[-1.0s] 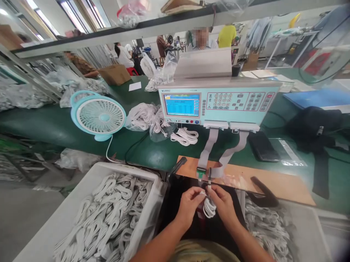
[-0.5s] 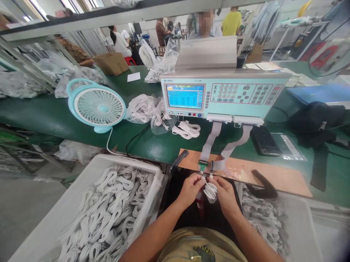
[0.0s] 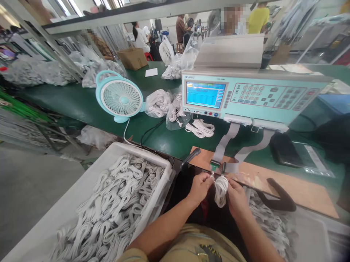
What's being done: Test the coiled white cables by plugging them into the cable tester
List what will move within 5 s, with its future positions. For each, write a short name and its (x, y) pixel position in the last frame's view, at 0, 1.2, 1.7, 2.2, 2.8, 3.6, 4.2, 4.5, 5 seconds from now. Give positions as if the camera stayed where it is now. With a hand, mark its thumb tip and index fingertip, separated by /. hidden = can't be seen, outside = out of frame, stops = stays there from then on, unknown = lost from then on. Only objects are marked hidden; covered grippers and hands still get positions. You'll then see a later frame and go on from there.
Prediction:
coiled white cable: hidden hidden hidden (112, 174) (207, 201) (217, 213) (223, 204) (224, 198) (218, 195)
left hand: (213, 177)/(212, 185) (212, 178)/(212, 180) (138, 180)/(139, 168) (117, 172)/(116, 169) (210, 177)/(212, 182) (214, 192)/(217, 195) (223, 201)/(225, 195) (219, 188)/(219, 191) (215, 189)/(220, 186)

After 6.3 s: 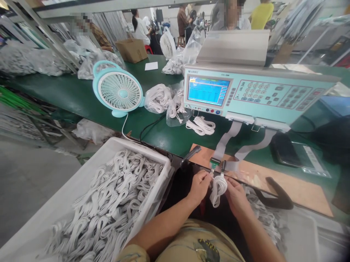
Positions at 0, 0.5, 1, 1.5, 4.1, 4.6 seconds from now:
coiled white cable: hidden hidden hidden hidden (212, 211) (216, 205)
left hand: (212, 174)/(211, 183) (214, 173)/(214, 181) (214, 173)/(213, 181) (214, 176)/(212, 183) (217, 200)/(223, 202) (217, 202)/(223, 201)
right hand: (222, 179)/(219, 178) (222, 179)/(219, 178) (222, 180)/(218, 177) (220, 181)/(219, 186) unknown

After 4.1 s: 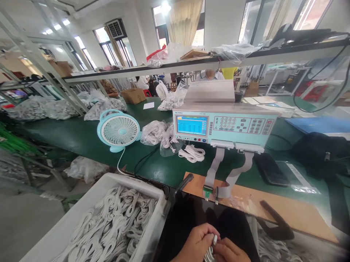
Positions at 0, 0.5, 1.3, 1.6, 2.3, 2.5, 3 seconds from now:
coiled white cable: (210, 252) (215, 243) (215, 222) (213, 217) (216, 220) stops
left hand: (214, 235)/(221, 238) (215, 239)/(222, 237) (210, 210)/(210, 212) (209, 208)/(210, 210) (207, 203)/(208, 214) (207, 203)/(207, 214) (208, 203)/(203, 215)

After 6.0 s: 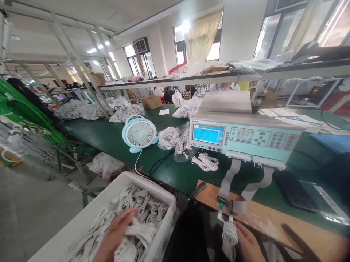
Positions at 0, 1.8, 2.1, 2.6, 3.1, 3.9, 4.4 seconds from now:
coiled white cable: hidden (234, 260) (237, 254) outside (225, 248) (233, 246) (232, 243)

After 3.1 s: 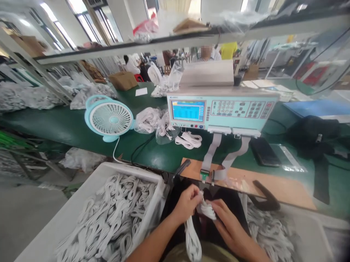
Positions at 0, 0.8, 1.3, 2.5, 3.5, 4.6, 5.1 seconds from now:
coiled white cable: (207, 210) (214, 207) (213, 204) (213, 202) (213, 208) hidden hidden
coiled white cable: (192, 240) (208, 237) (197, 233) (204, 224) (212, 235) outside outside
left hand: (202, 197)/(201, 199) (209, 195)/(206, 197) (207, 194)/(207, 198) (206, 183)/(206, 192) (208, 188)/(210, 199) (211, 259)/(210, 256) (210, 248)/(211, 251)
right hand: (217, 221)/(207, 205) (214, 196)/(213, 201) (211, 190)/(211, 194) (212, 187)/(209, 188) (214, 195)/(215, 202) outside outside/(213, 261)

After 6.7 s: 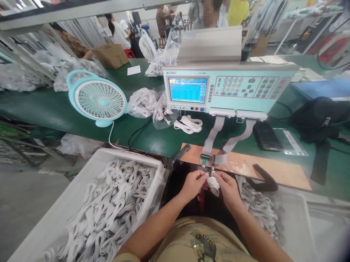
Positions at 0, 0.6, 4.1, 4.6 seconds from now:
left hand: (209, 175)/(209, 179) (203, 171)/(204, 180) (200, 181)/(198, 188) unknown

